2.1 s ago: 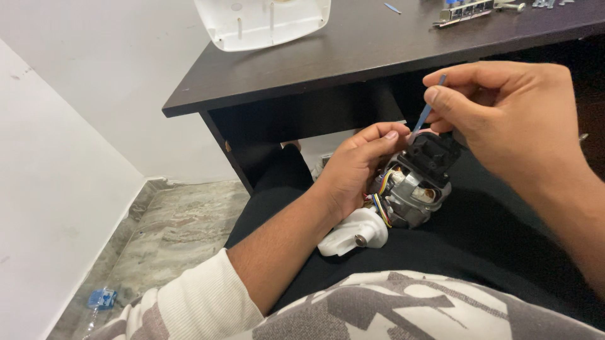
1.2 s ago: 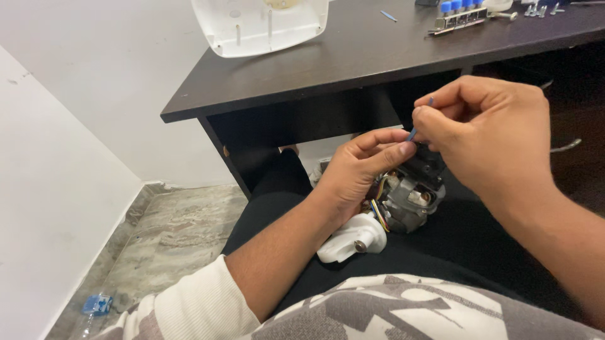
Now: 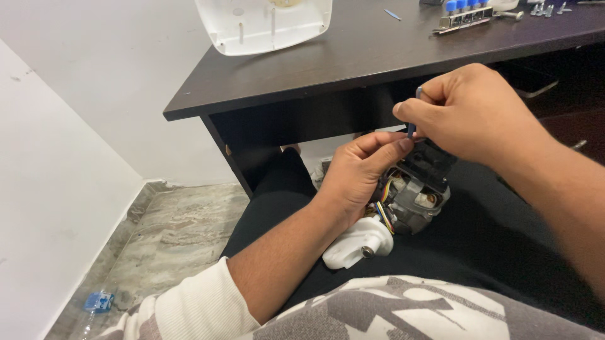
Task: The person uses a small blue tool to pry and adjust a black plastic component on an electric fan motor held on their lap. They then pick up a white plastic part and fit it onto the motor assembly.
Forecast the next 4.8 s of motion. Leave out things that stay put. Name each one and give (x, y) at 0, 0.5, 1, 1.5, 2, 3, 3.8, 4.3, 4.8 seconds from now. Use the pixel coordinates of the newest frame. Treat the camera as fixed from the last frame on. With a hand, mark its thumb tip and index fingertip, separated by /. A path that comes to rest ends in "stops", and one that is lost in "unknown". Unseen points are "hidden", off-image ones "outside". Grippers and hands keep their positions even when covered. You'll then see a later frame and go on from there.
left hand: (406, 143)/(414, 143) (403, 143)/(416, 140) (404, 148)/(411, 141) (388, 161)/(413, 139) (393, 147)/(407, 144) (393, 140)/(406, 143) (389, 141)/(404, 133) (368, 129)/(404, 130) (375, 143)/(383, 122)
right hand: (405, 111)/(429, 136) (417, 101)/(411, 95) (412, 105)/(413, 104) (415, 108)/(414, 112) (403, 114)/(407, 112) (403, 120)/(401, 117) (401, 117)/(402, 120) (412, 113)/(411, 107) (419, 116)/(426, 105)

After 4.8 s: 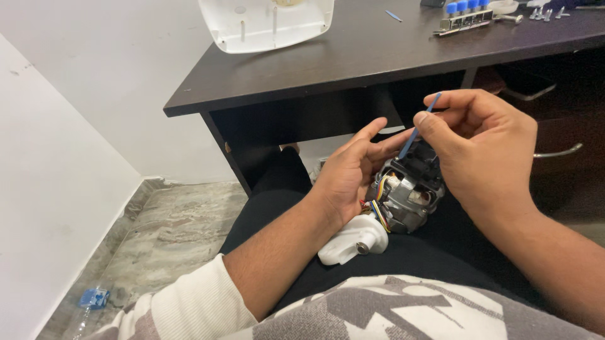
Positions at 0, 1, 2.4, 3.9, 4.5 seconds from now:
small blue metal tool: (419, 127) (411, 131) (401, 135) (406, 131) (401, 131)
left hand: (377, 142)/(384, 121) (397, 137)/(413, 140) (391, 136)/(407, 139) (390, 134)/(408, 132) (383, 130)/(409, 137)
right hand: (422, 115)/(428, 105) (412, 118)/(418, 117) (407, 131)/(407, 127) (411, 113)/(409, 117) (405, 123)/(404, 123)

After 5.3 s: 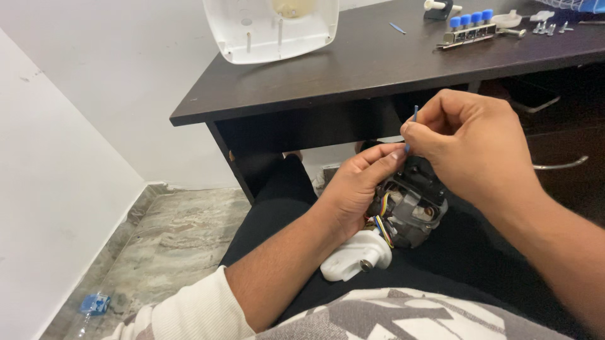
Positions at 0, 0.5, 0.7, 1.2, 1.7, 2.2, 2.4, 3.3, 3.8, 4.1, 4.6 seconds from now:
left hand: (400, 151)/(415, 152) (399, 153)/(414, 159) (398, 154)/(415, 147) (387, 150)/(411, 146) (386, 149)/(408, 146) (387, 145)/(409, 145) (387, 143)/(412, 146) (388, 147)/(405, 144) (399, 150)/(412, 151) stops
right hand: (410, 129)/(415, 137) (412, 133)/(408, 135) (408, 135)/(409, 140) (408, 143)/(407, 143) (406, 143)/(413, 146) (418, 139)/(417, 132) (417, 143)/(417, 134) (424, 142)/(421, 138) (414, 139)/(415, 143) (415, 138)/(417, 143) (417, 124)/(400, 127)

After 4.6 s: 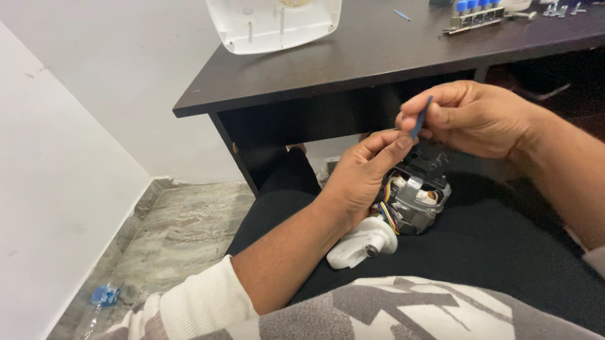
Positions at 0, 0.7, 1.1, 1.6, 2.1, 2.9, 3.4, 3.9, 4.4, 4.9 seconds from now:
small blue metal tool: (417, 127) (413, 129) (411, 129) (411, 128) (409, 129) (411, 130) (406, 127) stops
left hand: (407, 138)/(417, 140) (406, 138)/(419, 143) (397, 140)/(409, 136) (404, 138)/(417, 140) (404, 138)/(416, 142) (393, 144)/(407, 133) (403, 139)/(411, 141) (401, 141)/(410, 139) (393, 143)/(407, 136) (400, 139)/(411, 140)
right hand: (424, 110)/(406, 113) (413, 117)/(409, 121) (413, 124)/(409, 118) (409, 125)/(413, 124) (410, 120)/(405, 123) (409, 125)/(406, 118) (405, 123)/(402, 115) (404, 116)/(402, 118) (406, 121)/(404, 122) (409, 115)/(400, 113)

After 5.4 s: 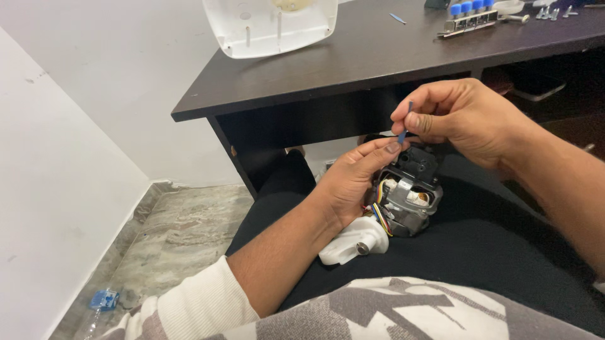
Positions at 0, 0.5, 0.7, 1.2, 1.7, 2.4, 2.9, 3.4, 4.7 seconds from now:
left hand: (398, 144)/(409, 146) (389, 141)/(399, 139) (390, 142)/(399, 139) (393, 140)/(401, 141) (385, 145)/(398, 137) (382, 147)/(402, 137) (390, 140)/(402, 143) stops
right hand: (406, 119)/(399, 123) (398, 121)/(395, 119) (391, 118)/(391, 118) (401, 112)/(390, 120) (392, 124)/(388, 124) (397, 119)/(394, 114) (397, 124)/(395, 119) (400, 115)/(390, 119) (399, 111)/(388, 108)

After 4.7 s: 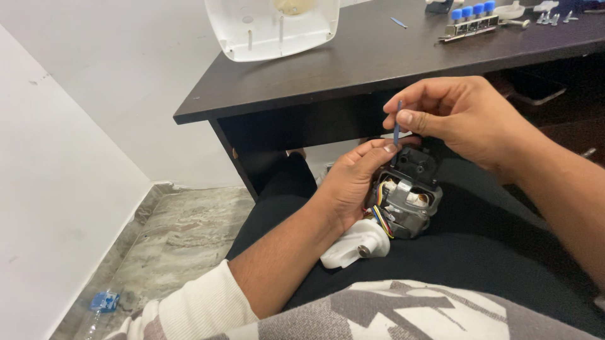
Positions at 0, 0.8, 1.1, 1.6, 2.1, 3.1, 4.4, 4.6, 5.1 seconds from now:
small blue metal tool: (396, 133) (398, 134) (398, 135) (399, 136) (401, 140) (399, 139) (451, 152) stops
left hand: (394, 145)/(408, 146) (391, 148)/(404, 147) (392, 148)/(404, 146) (394, 145)/(405, 148) (392, 149)/(406, 151) (386, 140)/(408, 149) (407, 164)/(413, 163) stops
right hand: (402, 117)/(392, 114) (401, 119)/(401, 121) (399, 121)/(405, 128) (404, 124)/(399, 119) (398, 133)/(400, 131) (399, 133)/(402, 136) (455, 147)/(456, 137) (454, 150)/(455, 141) (452, 150)/(453, 142)

